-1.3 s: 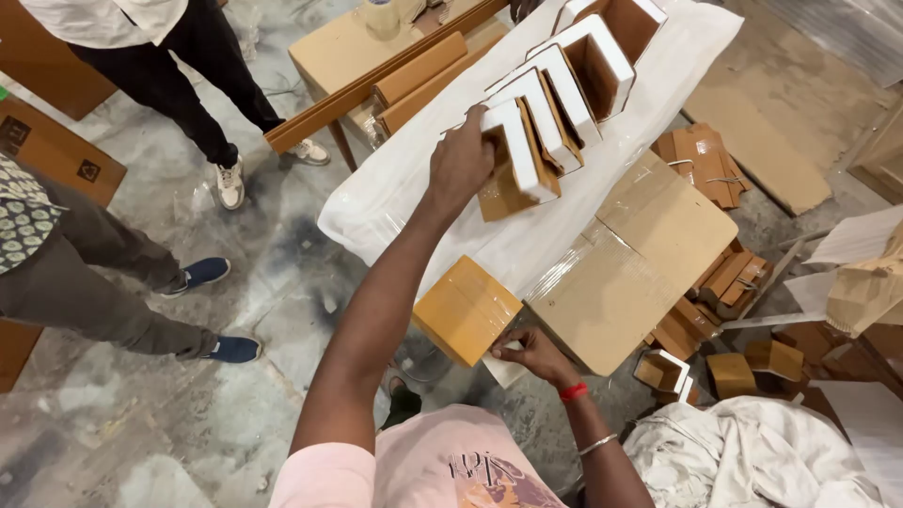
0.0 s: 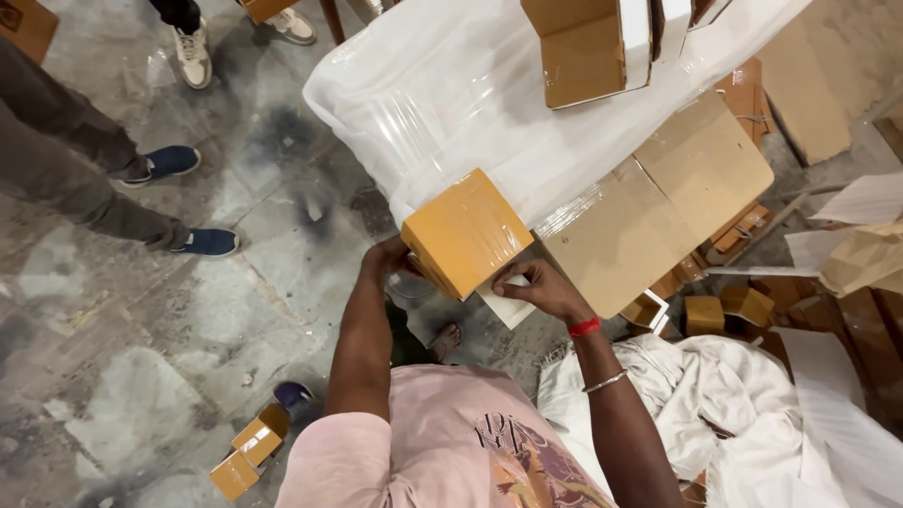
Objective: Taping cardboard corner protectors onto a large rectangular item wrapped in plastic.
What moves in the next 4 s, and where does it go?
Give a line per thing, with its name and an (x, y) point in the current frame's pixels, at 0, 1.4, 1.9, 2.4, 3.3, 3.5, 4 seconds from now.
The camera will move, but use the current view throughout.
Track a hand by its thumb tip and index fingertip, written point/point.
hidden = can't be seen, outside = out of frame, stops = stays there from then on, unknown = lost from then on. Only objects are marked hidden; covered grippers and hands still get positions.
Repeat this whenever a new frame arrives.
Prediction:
roll of clear packing tape: (509, 299) hidden hidden hidden (408, 240) (412, 237) (406, 234)
foam-lined cardboard corner protector: (590, 49) (590, 49) (590, 49) (590, 49) outside (295, 25) (361, 139)
left hand: (426, 227)/(429, 240) (422, 248)/(430, 244) (415, 230)/(417, 222) (402, 235)/(406, 240) (404, 224)/(407, 213) (408, 227)/(409, 213) (406, 220)/(411, 219)
right hand: (498, 292)/(496, 289) (473, 261)/(479, 230) (506, 256)/(517, 235) (643, 240)/(666, 242) outside (331, 30)/outside (382, 128)/(365, 126)

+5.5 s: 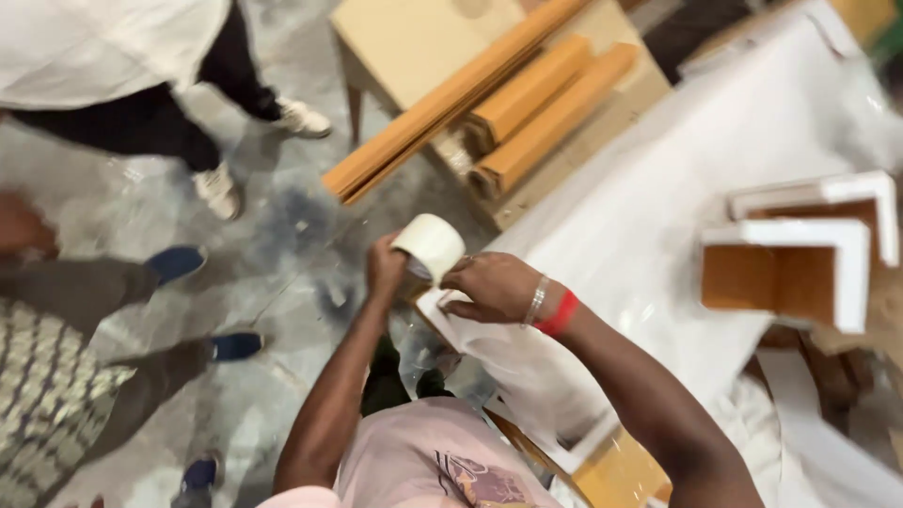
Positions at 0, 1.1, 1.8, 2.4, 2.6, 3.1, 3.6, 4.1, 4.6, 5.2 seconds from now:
roll of clear packing tape: (429, 247) (440, 244) (452, 243) (532, 308) (545, 324) (687, 490) outside outside outside outside
foam-lined cardboard corner protector: (449, 317) (542, 342) (541, 356) (558, 369) (554, 373) (521, 334) (482, 314) (462, 290) stops
left hand: (406, 243)/(409, 233) (426, 233)/(428, 217) (434, 229)/(434, 212) (522, 299)/(529, 278) (533, 308)/(537, 280) (554, 435)/(574, 331) (573, 423)/(575, 349) outside outside/(678, 495) outside
right hand: (456, 308)/(445, 285) (551, 375)/(526, 375) (507, 395)/(507, 339) (517, 397)/(530, 347) (564, 384)/(567, 361) outside/(657, 453) (656, 505)/(650, 494) (676, 506)/(687, 458) outside/(661, 502) outside

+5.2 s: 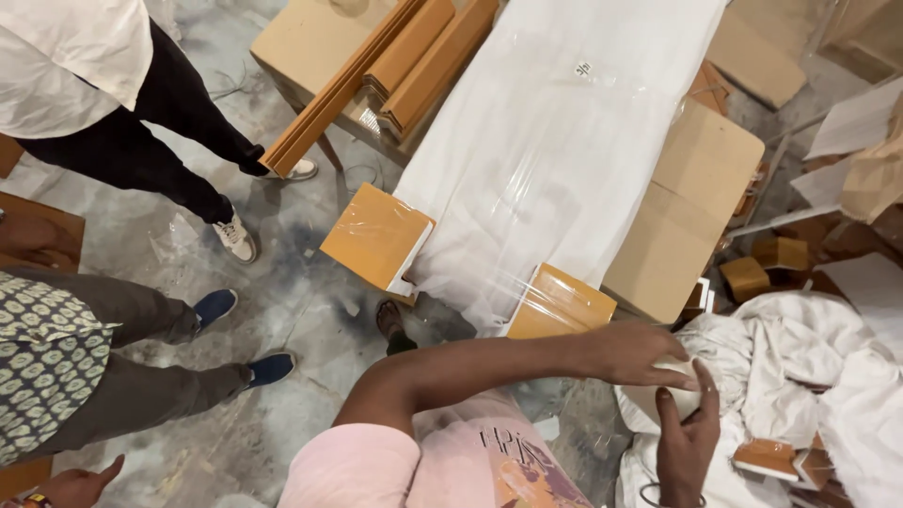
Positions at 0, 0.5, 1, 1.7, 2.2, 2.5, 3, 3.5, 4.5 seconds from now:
roll of clear packing tape: (660, 397) (570, 293) (260, 396) (238, 337) (242, 325) (234, 327) (217, 320) (232, 291) (246, 285)
foam-lined cardboard corner protector: (377, 237) (377, 237) (377, 237) (401, 243) (396, 241) (381, 244) (372, 260) (347, 281) (347, 281)
left hand: (680, 378)/(661, 362) (531, 283)/(523, 259) (387, 289)/(385, 265) (337, 229)/(342, 207) (342, 228)/(336, 203) (338, 227)/(331, 192) (346, 244)/(353, 209) (362, 242)/(361, 219) (372, 227)/(369, 200)
right hand: (663, 391)/(689, 367) (535, 324)/(631, 279) (338, 432)/(343, 366) (350, 328)/(355, 326) (335, 319)/(340, 315) (326, 321)/(335, 317) (375, 326)/(397, 343) (523, 352)/(529, 373) (518, 293)/(534, 299)

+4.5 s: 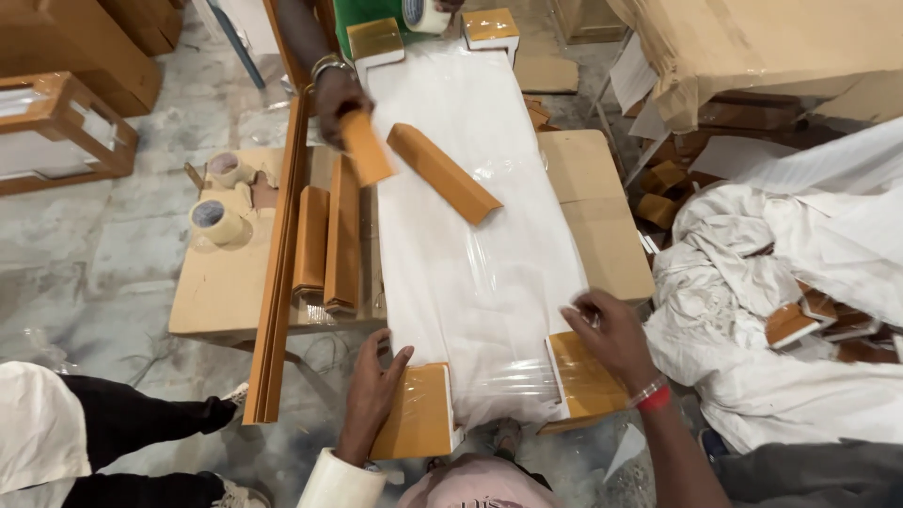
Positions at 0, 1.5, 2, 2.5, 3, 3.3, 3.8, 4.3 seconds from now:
roll of clear packing tape: (341, 484) (514, 438) (568, 447) (567, 468) (589, 475) (587, 479) (584, 471) (572, 477)
short brown cardboard angle strip: (365, 147) (685, 404) (693, 420) (697, 414) (741, 402) (658, 398) (674, 395) hidden
left hand: (410, 349)/(388, 331) (651, 439)/(652, 378) (694, 445)/(714, 374) (674, 437)/(686, 387) (674, 426)/(682, 388) (665, 427)/(679, 396) (671, 417)/(677, 399) (660, 414)/(682, 374)
right hand: (563, 310)/(576, 305) (615, 468)/(631, 397) (630, 436)/(662, 397) (614, 433)/(638, 385) (654, 431)/(643, 410) (618, 397)/(594, 384) (632, 391)/(599, 382) (607, 389)/(584, 381)

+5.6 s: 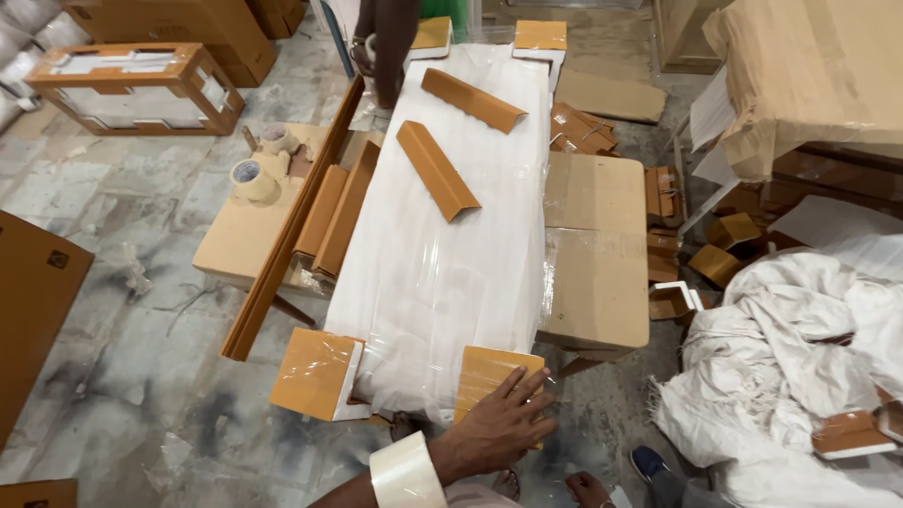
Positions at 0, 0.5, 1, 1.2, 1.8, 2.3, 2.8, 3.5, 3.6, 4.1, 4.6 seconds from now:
roll of clear packing tape: (406, 474) (401, 468) (398, 471) (396, 472) (390, 472) (391, 467) (387, 472) (385, 505) (385, 503) (383, 505) (392, 471)
left hand: (532, 448)/(545, 424) (534, 450)/(538, 426) (528, 446)/(534, 424) (526, 447)/(531, 428) (525, 456)/(530, 435) (520, 456)/(530, 430) (518, 459)/(529, 433) (516, 457)/(527, 438) (518, 455)/(528, 438) (515, 455)/(532, 432) (515, 449)/(530, 424)

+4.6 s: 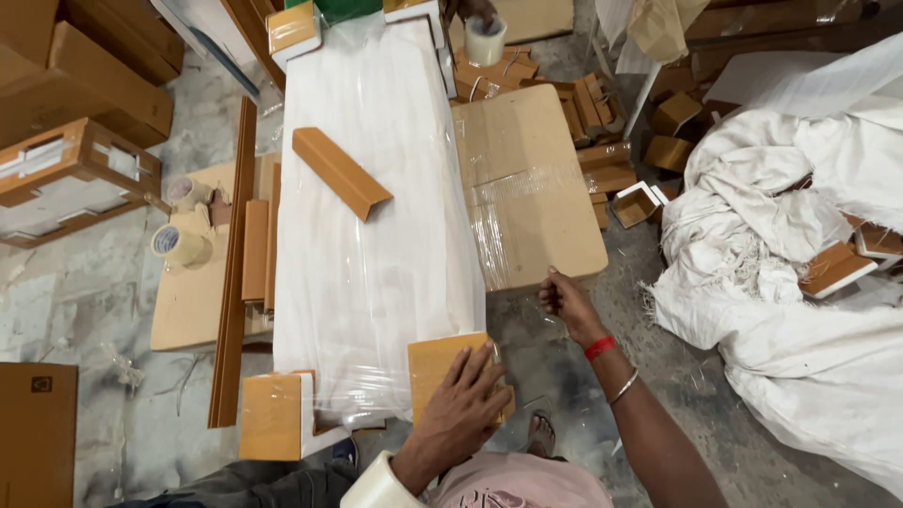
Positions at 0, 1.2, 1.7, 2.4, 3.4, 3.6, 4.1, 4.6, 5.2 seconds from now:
roll of clear packing tape: (381, 487) hidden hidden (383, 460) (296, 300) (297, 228) (242, 250) outside outside
thinner roll of clear tape: (485, 40) (485, 40) (532, 62) (557, 317) (476, 417) (472, 417) (467, 419) (453, 422) (451, 439)
brown cardboard angle strip: (341, 174) (341, 174) (341, 174) (341, 174) (341, 174) (353, 139) (330, 159) (284, 408) (308, 412)
left hand: (497, 423)/(504, 395) (487, 405)/(487, 399) (468, 404)/(478, 396) (494, 390)/(511, 370) (375, 207)/(394, 174) (343, 161)/(376, 134) (351, 188)/(337, 148) (288, 433)/(273, 397) (323, 431)/(305, 399)
right hand: (551, 267)/(543, 285) (551, 93)/(538, 108) (550, 83)/(538, 82) (579, 325)/(570, 321) (522, 394)/(509, 397) (526, 398)/(515, 398) (538, 404)/(525, 410) (562, 398)/(544, 402) (567, 412)/(549, 409)

